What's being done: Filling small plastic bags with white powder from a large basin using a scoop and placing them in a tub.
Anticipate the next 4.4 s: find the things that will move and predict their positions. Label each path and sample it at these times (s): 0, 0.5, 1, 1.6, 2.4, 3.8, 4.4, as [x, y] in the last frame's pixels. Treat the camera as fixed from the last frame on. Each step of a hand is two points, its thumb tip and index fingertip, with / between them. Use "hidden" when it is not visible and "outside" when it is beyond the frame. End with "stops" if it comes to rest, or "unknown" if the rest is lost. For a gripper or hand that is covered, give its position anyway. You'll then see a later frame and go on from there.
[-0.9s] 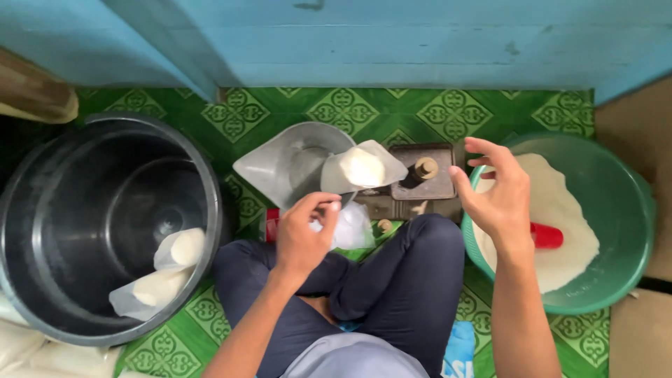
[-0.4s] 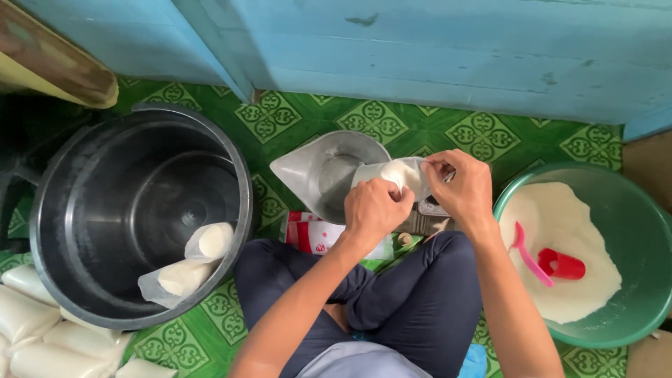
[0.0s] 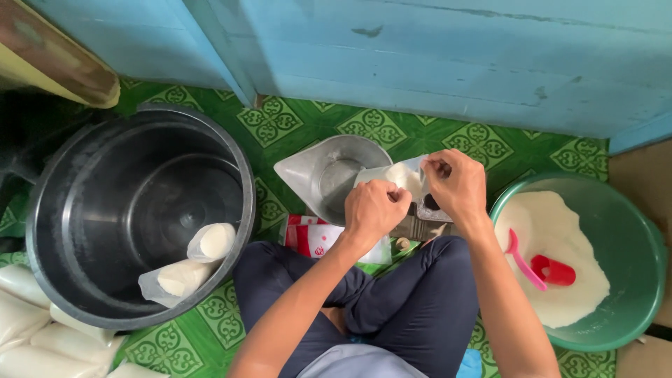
clear plastic bag of white powder: [396, 178] [388, 181] [345, 217] [246, 325] [252, 279] [242, 281] [195, 302]
left hand: [399, 193]/[396, 209] [375, 186]/[377, 196] [314, 196]/[318, 218] [275, 355]/[191, 252] [257, 368]/[213, 299] [208, 373]/[227, 287] [232, 339]/[191, 275]
right hand: [430, 165]/[429, 163] [422, 161]/[416, 163] [399, 164]/[396, 164] [293, 259]/[297, 266] [298, 339]/[300, 246] [254, 340]/[275, 237] [249, 351]/[246, 217]

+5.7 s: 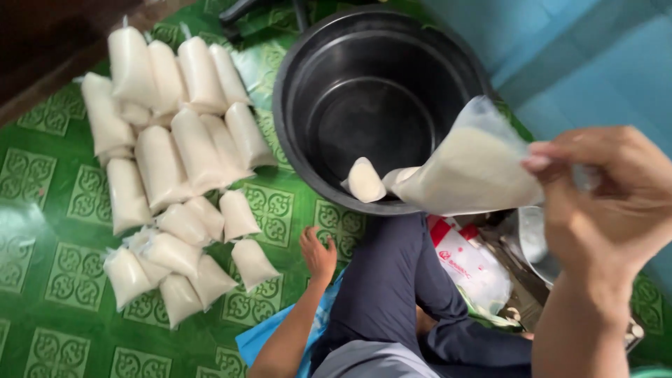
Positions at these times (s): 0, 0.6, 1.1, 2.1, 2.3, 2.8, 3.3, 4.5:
clear plastic bag of white powder: [469, 170] [349, 95] [301, 111] [308, 129] stops
left hand: [329, 238]/[318, 228] [320, 231]/[294, 224] [321, 226]/[297, 218] stops
right hand: [533, 160]/[547, 156] [395, 92]/[396, 80] [316, 115]/[312, 106] [318, 139]/[316, 134] [326, 123]/[323, 109] [356, 179]/[362, 133] [373, 153]/[361, 149] [373, 172]/[363, 166]

